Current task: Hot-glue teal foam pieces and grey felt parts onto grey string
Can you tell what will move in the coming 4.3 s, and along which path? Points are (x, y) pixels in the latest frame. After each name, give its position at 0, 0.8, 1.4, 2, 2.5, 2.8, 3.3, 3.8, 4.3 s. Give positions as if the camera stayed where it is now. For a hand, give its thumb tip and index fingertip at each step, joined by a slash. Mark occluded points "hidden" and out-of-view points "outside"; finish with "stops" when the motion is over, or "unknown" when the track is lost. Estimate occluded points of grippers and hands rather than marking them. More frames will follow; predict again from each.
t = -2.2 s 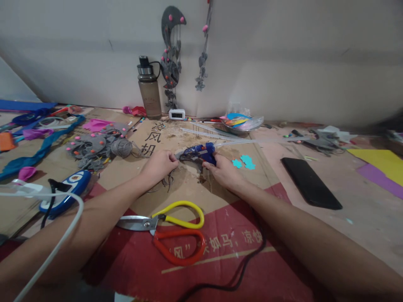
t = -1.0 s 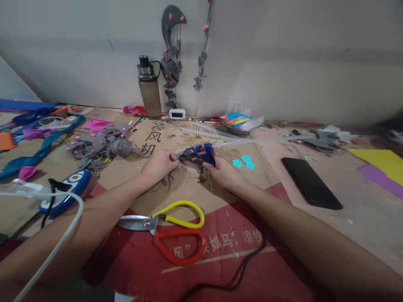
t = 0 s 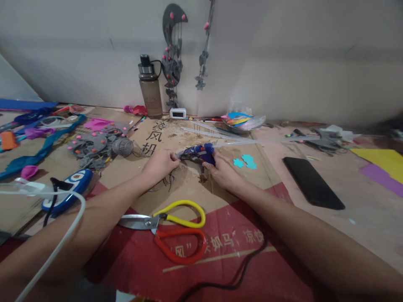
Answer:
blue hot glue gun: (203, 152) (205, 152) (202, 152) (204, 152) (218, 140) (218, 142) (215, 145) (227, 150) (227, 150)
piece of grey string: (170, 180) (170, 179) (170, 179) (170, 179) (169, 171) (163, 162) (169, 160) (174, 161) (178, 142)
left hand: (178, 161)/(176, 163) (179, 161)/(177, 164) (178, 161)/(176, 164) (178, 161)/(176, 164) (176, 142)/(170, 151) (151, 114)/(163, 131) (155, 117)/(183, 134) (168, 127)/(190, 147) (180, 142)/(173, 148)
right hand: (205, 161)/(204, 153) (206, 160)/(205, 153) (205, 161)/(205, 153) (207, 161)/(207, 154) (219, 147)/(220, 150) (221, 147)/(225, 150) (205, 145)/(204, 143) (174, 147)/(172, 149) (186, 136)/(186, 142)

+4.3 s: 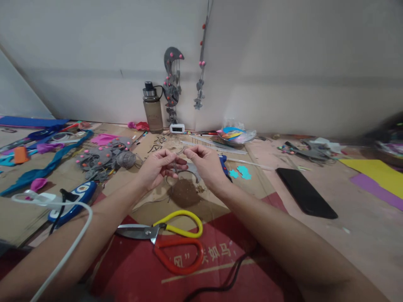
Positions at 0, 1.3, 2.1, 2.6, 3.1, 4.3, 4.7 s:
blue hot glue gun: (224, 163) (224, 163) (224, 163) (219, 160) (217, 159) (214, 153) (209, 159)
piece of grey string: (178, 155) (184, 144) (178, 170) (174, 179) (172, 186) (171, 191) (171, 192)
left hand: (179, 155)/(174, 161) (140, 134)/(141, 132) (184, 157)/(180, 164) (184, 166)/(180, 169) (181, 167)/(180, 169) (181, 173)/(182, 174) (180, 174)/(182, 175)
right hand: (185, 150)/(185, 155) (209, 131)/(206, 134) (183, 156)/(183, 158) (198, 148)/(197, 150) (217, 165)/(223, 163) (213, 163)/(213, 162) (209, 168)/(209, 170)

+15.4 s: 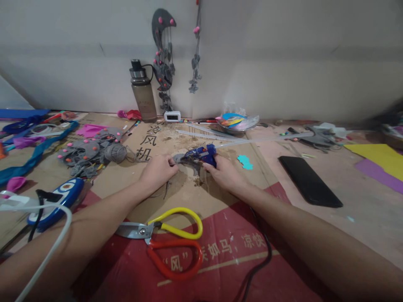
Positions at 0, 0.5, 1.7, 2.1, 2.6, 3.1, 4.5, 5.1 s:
blue hot glue gun: (203, 154) (203, 153) (206, 152) (203, 153) (206, 153) (204, 153) (211, 149) (214, 149)
piece of grey string: (166, 188) (166, 187) (166, 188) (165, 188) (167, 187) (166, 188) (166, 180) (168, 178)
left hand: (175, 166)/(174, 169) (175, 166)/(174, 169) (175, 166)/(174, 168) (176, 166)/(174, 169) (175, 166)/(174, 169) (175, 166)/(174, 169) (178, 149)/(180, 155) (179, 156)/(180, 162)
right hand: (205, 162)/(207, 162) (205, 162)/(207, 163) (207, 160)/(207, 161) (205, 162)/(207, 163) (206, 162)/(208, 161) (204, 162)/(206, 162) (207, 149)/(208, 148) (190, 165)/(190, 169)

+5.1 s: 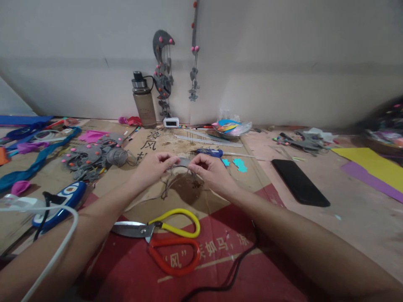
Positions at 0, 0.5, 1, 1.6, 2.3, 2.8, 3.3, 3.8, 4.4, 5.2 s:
blue hot glue gun: (211, 153) (211, 153) (211, 155) (214, 146) (216, 145) (214, 146) (213, 146) (211, 149) (208, 155) (207, 154)
piece of grey string: (167, 180) (166, 185) (166, 187) (167, 183) (169, 178) (167, 179) (173, 187) (165, 197) stops
left hand: (179, 160)/(179, 165) (172, 169)/(168, 169) (178, 171)/(175, 173) (188, 188)/(185, 187) (180, 160)/(178, 163) (179, 161)/(176, 164) (182, 169)/(181, 172) (179, 170)/(178, 174) stops
right hand: (188, 168)/(189, 171) (200, 159)/(198, 165) (214, 162)/(222, 162) (216, 156)/(216, 154) (211, 157)/(213, 149) (210, 159)/(211, 151) (210, 158)/(211, 150) (210, 158)/(209, 155) (210, 163)/(209, 164) (209, 163)/(209, 164)

